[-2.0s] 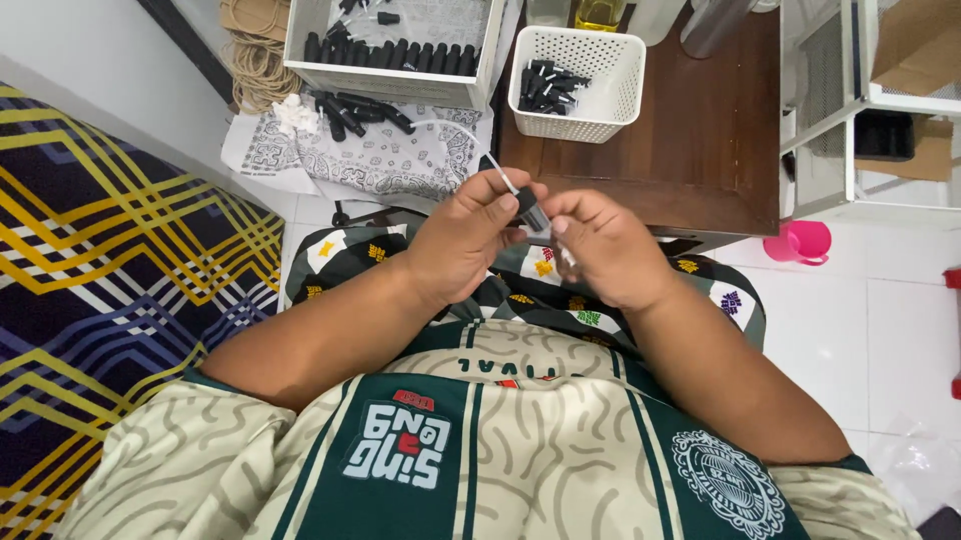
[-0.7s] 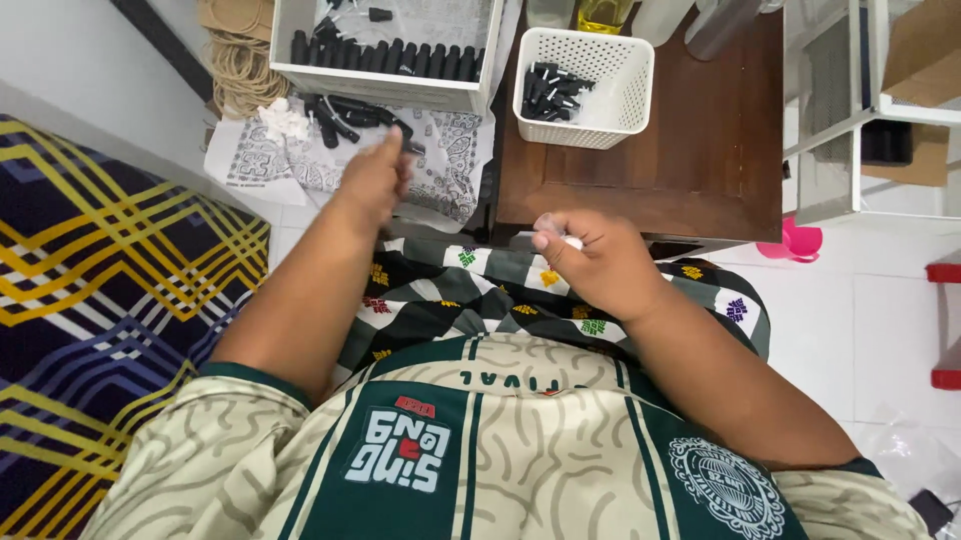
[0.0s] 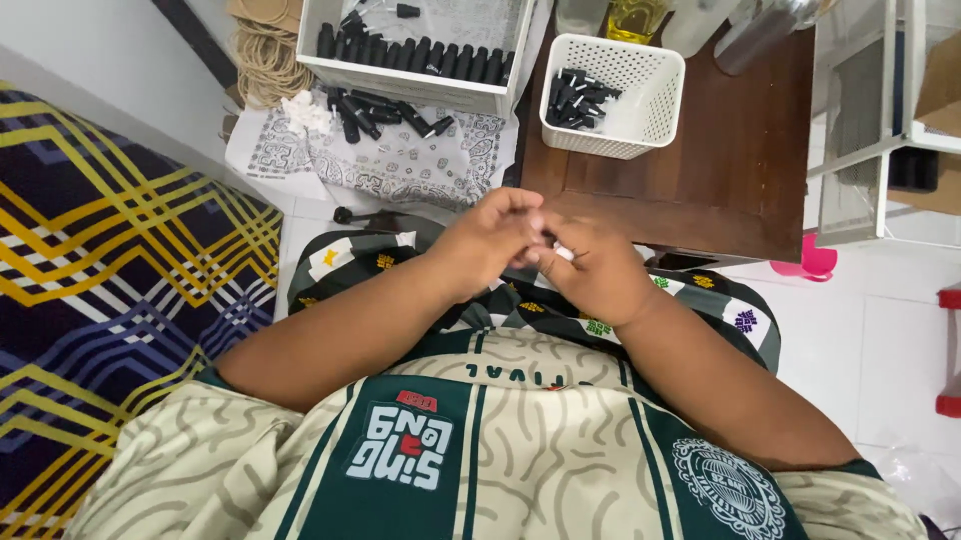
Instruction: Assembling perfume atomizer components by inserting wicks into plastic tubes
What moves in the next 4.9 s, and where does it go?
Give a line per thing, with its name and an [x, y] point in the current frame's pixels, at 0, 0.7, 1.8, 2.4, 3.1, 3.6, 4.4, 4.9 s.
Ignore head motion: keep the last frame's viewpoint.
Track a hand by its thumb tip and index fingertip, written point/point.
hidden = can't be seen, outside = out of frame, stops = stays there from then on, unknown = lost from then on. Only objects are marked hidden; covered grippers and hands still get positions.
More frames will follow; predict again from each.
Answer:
small wad of white tissue: [563, 252] [575, 246] [579, 246] [562, 228] [564, 246] [567, 268] [546, 293] [542, 284]
clear plastic cap: [536, 228] hidden hidden hidden hidden [556, 266] [541, 281] [530, 292]
left hand: [536, 224]/[535, 205] [571, 281]/[554, 245] [564, 238]/[566, 246] [552, 238]/[561, 215] [560, 248]/[571, 247] [567, 276]/[565, 260] [536, 266]/[525, 306] [542, 300]/[539, 276]
right hand: [514, 253]/[525, 238] [573, 253]/[568, 234] [575, 256]/[572, 229] [561, 234]/[565, 216] [569, 255]/[575, 244] [574, 277]/[586, 274] [553, 302]/[560, 296] [552, 285]/[556, 290]

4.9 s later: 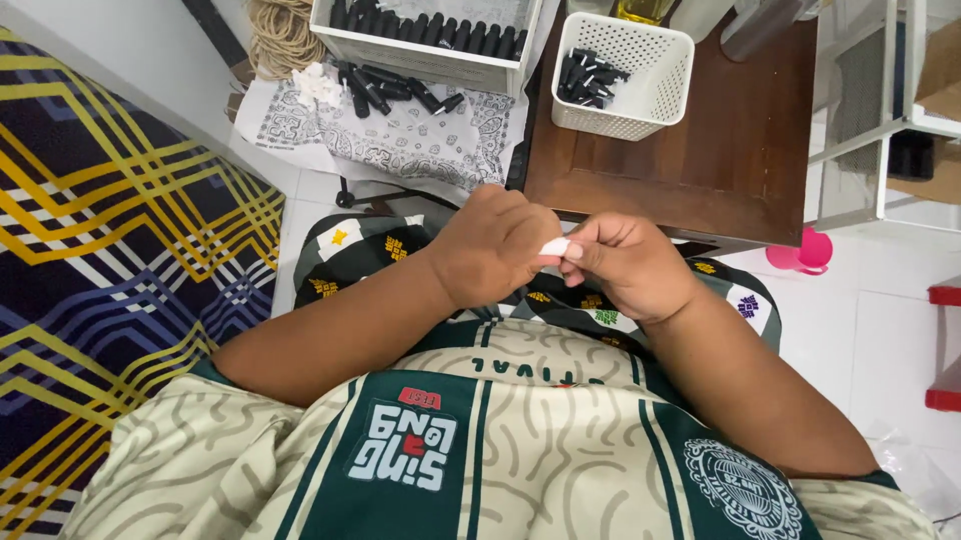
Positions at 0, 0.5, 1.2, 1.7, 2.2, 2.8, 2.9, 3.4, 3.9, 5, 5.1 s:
small wad of white tissue: [557, 247] [548, 228] [547, 213] [548, 221] [552, 229] [557, 222] [561, 221] [548, 214] [555, 203] [621, 158] [622, 158]
clear plastic cap: [548, 249] hidden hidden [536, 220] [540, 232] [549, 224] [554, 224] [538, 218] [550, 199] [618, 153] [623, 148]
left hand: [561, 257]/[558, 233] [536, 213]/[537, 239] [541, 213]/[536, 212] [548, 232]/[542, 228] [546, 232]/[553, 238] [570, 234]/[559, 230] [566, 229]/[558, 237] [554, 232]/[546, 217] [555, 206]/[548, 195] [619, 162]/[615, 149] [623, 157]/[620, 142]
right hand: [567, 248]/[571, 254] [558, 238]/[557, 227] [546, 224]/[547, 206] [559, 229]/[562, 212] [562, 233]/[564, 226] [571, 227]/[566, 219] [572, 224]/[569, 211] [560, 217]/[556, 208] [561, 212]/[558, 200] [628, 160]/[626, 156] [631, 161]/[628, 157]

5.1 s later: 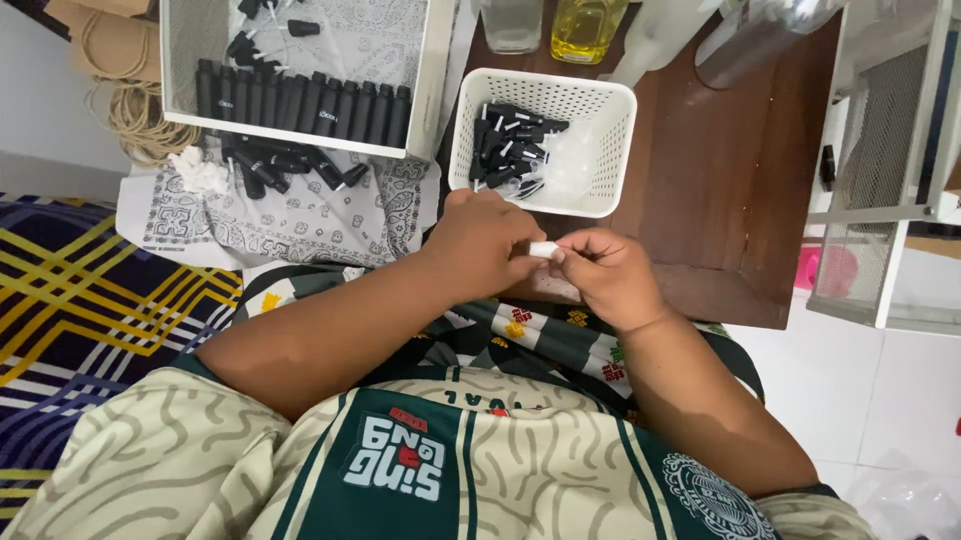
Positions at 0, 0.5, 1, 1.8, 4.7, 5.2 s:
small wad of white tissue: [545, 249] [564, 242] [559, 250] [631, 205] hidden hidden
clear plastic cap: [538, 249] [558, 241] [553, 248] hidden hidden hidden
left hand: [538, 262]/[533, 241] [557, 257]/[554, 241] [555, 261]/[552, 242] [581, 208]/[589, 123] [217, 108]/[237, 109] [229, 109]/[243, 117]
right hand: [556, 253]/[553, 247] [576, 247]/[574, 234] [570, 259]/[566, 250] [634, 220]/[638, 216] unknown

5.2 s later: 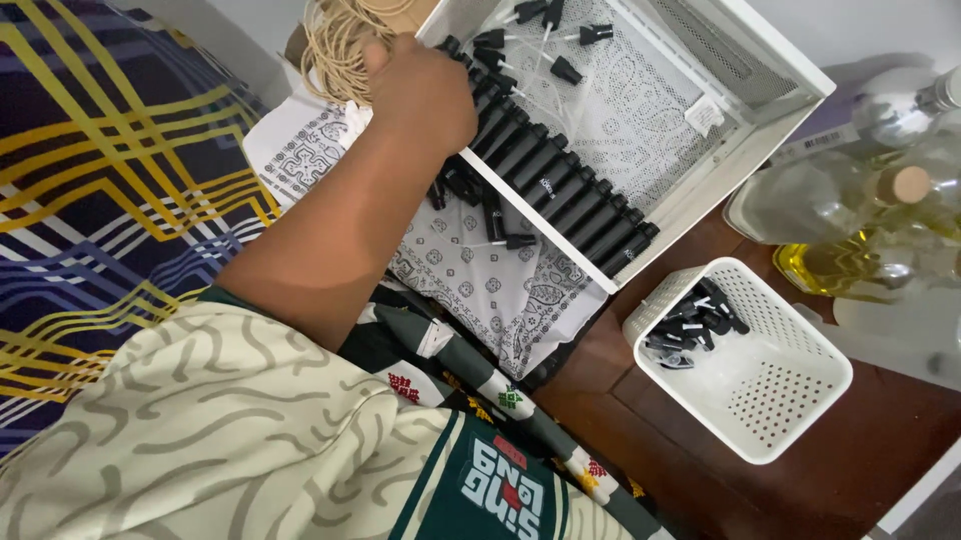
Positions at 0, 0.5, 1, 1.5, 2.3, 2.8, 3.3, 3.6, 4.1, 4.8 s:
black spray pump head: [520, 241] [520, 241] [520, 241] [520, 241] [513, 272] outside outside outside outside hidden
small wad of white tissue: hidden hidden [506, 429] [551, 440] [586, 476] outside outside outside outside outside
thin translucent dip tube: [475, 246] [475, 246] hidden hidden hidden outside outside outside outside outside
left hand: [437, 110]/[439, 119] [424, 130]/[459, 117] [508, 421]/[512, 410] [492, 292]/[505, 278] [512, 286]/[523, 264] outside outside outside outside outside

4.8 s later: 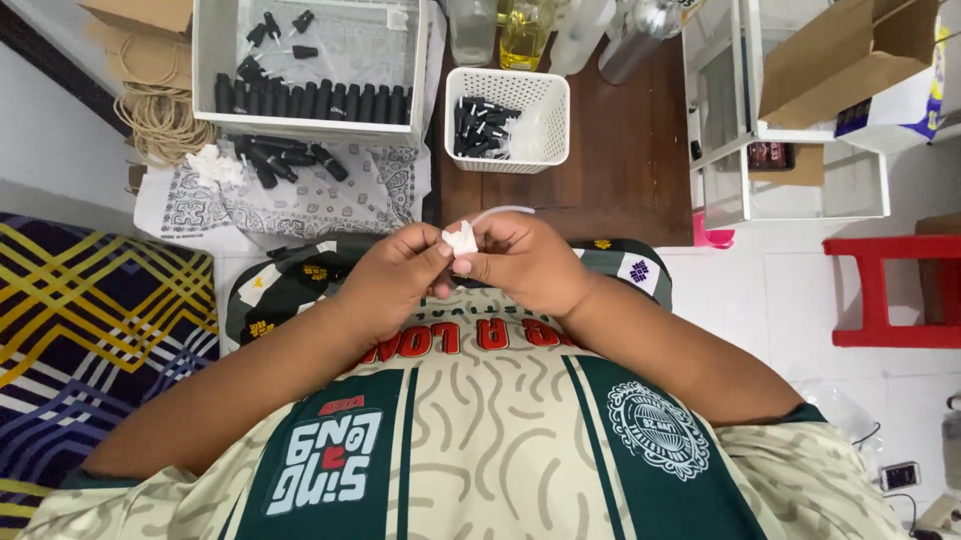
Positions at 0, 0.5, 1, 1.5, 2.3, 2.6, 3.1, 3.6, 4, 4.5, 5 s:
black spray pump head: hidden hidden [416, 246] [422, 265] [430, 293] [435, 291] [437, 285] [440, 278] [412, 263] [381, 246] [415, 202]
small wad of white tissue: [459, 240] [478, 218] [557, 142] [472, 233] [534, 163] [466, 235] [527, 192] [472, 233] [541, 143] [531, 124] [483, 164]
thin translucent dip tube: [499, 210] [488, 214] [431, 141] [488, 196] [480, 198] [489, 211] [492, 223] [483, 198] [574, 96] hidden hidden
left hand: [448, 244]/[450, 253] [448, 248]/[449, 257] [417, 207]/[429, 214] [460, 257]/[457, 270] [448, 254]/[453, 266] [455, 251]/[453, 266] [451, 270]/[451, 281] [448, 246]/[448, 256] [443, 260]/[445, 274] [380, 251]/[399, 220] [416, 214]/[421, 181]
right hand: [447, 263]/[444, 244] [480, 215]/[475, 207] [551, 145]/[551, 127] [463, 238]/[456, 231] [528, 165]/[517, 161] [439, 256]/[441, 257] [517, 201]/[508, 194] [457, 241]/[444, 231] [525, 144]/[519, 147] [514, 134]/[527, 129] [488, 182]/[468, 154]

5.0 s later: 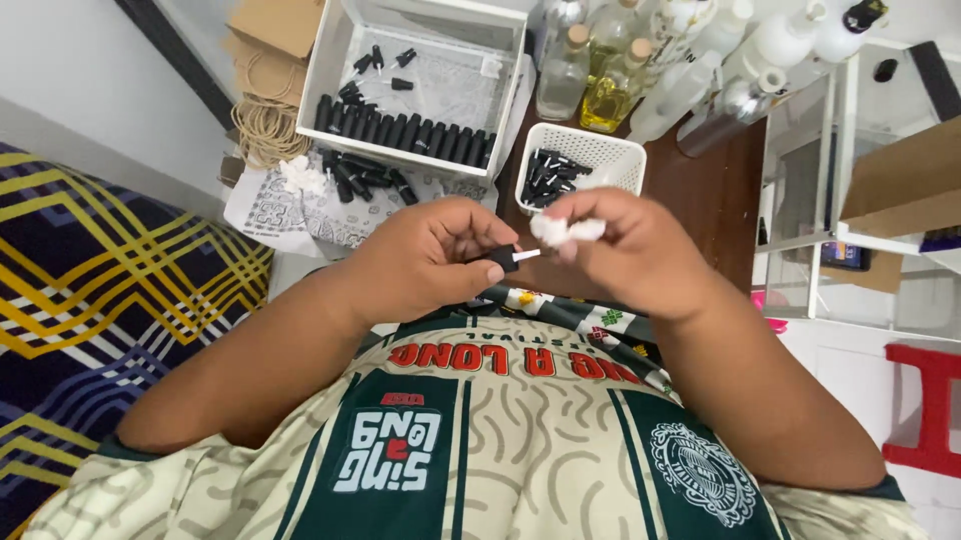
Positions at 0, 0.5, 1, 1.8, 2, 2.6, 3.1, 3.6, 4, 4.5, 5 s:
black spray pump head: [502, 260] [564, 197] [564, 223] [559, 172] [557, 169] [545, 186] [522, 199] [512, 224] [511, 228] [532, 198] [540, 203]
small wad of white tissue: [565, 229] [612, 208] [610, 197] [622, 185] [605, 184] [590, 198] [567, 218] [552, 252] [556, 261] [564, 231] [580, 224]
left hand: [499, 270]/[509, 240] [557, 206]/[573, 183] [540, 235]/[565, 212] [564, 207]/[560, 163] [550, 195]/[565, 144] [535, 178]/[577, 174] [491, 181]/[567, 181] [491, 210]/[526, 229] [494, 220]/[526, 239] [514, 201]/[532, 187] [540, 215]/[548, 177]
right hand: [566, 247]/[552, 218] [601, 225]/[606, 182] [584, 220]/[574, 212] [603, 196]/[597, 185] [595, 192]/[582, 187] [575, 207]/[570, 201] [546, 223]/[547, 208] [539, 250]/[548, 233] [533, 260]/[541, 254] [552, 235]/[561, 218] [580, 236]/[581, 210]

